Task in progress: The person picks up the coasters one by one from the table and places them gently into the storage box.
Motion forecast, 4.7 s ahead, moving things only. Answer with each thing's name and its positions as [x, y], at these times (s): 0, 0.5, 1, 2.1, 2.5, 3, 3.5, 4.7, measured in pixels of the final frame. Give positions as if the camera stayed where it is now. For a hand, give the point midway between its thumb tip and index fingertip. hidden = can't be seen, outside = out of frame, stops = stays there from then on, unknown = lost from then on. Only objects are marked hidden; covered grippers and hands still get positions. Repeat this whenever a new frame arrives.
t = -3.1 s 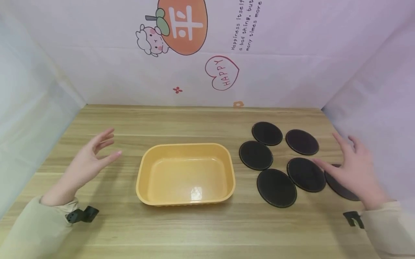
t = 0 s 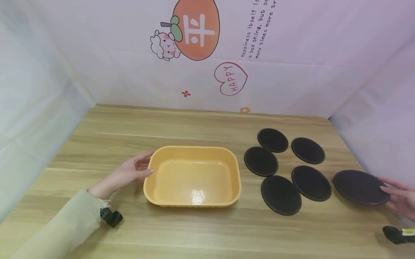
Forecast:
round black coaster: hidden hidden [298, 143] [204, 132] [180, 156] [175, 175] [175, 184] [175, 185]

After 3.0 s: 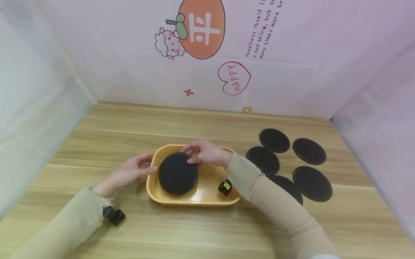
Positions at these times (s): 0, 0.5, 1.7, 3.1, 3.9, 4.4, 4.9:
round black coaster: [178, 173] [178, 182] stops
right hand: [188, 158] [186, 167] [186, 170] [223, 143] [274, 150] [304, 147] [320, 146]

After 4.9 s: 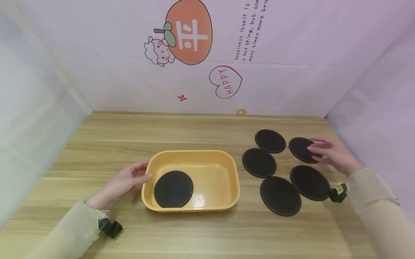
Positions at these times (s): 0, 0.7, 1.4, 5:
round black coaster: [305, 150] [305, 150] [306, 150] [293, 142]

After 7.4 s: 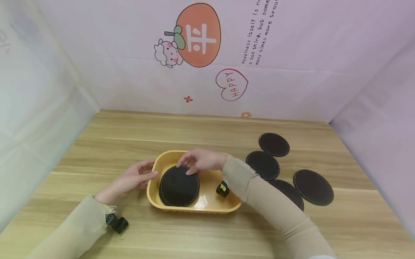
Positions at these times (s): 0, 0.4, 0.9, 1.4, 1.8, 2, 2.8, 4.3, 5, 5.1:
right hand: [186, 171] [184, 174] [184, 176] [184, 176] [183, 170] [185, 163] [216, 148] [291, 164] [314, 168] [316, 169]

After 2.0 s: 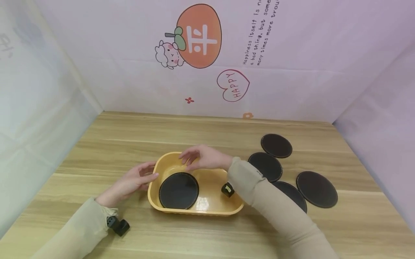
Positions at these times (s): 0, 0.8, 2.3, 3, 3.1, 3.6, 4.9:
right hand: [186, 165] [217, 150] [294, 165] [317, 170] [319, 171] [323, 175] [317, 184]

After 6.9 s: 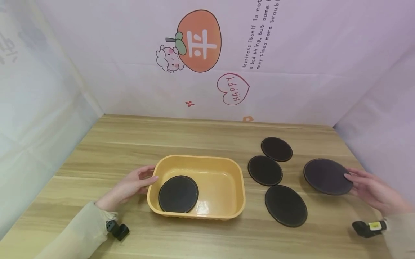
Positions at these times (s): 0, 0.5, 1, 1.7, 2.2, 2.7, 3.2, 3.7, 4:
round black coaster: hidden hidden hidden [243, 162] [211, 154] [186, 166] [181, 187] [181, 193] [180, 193]

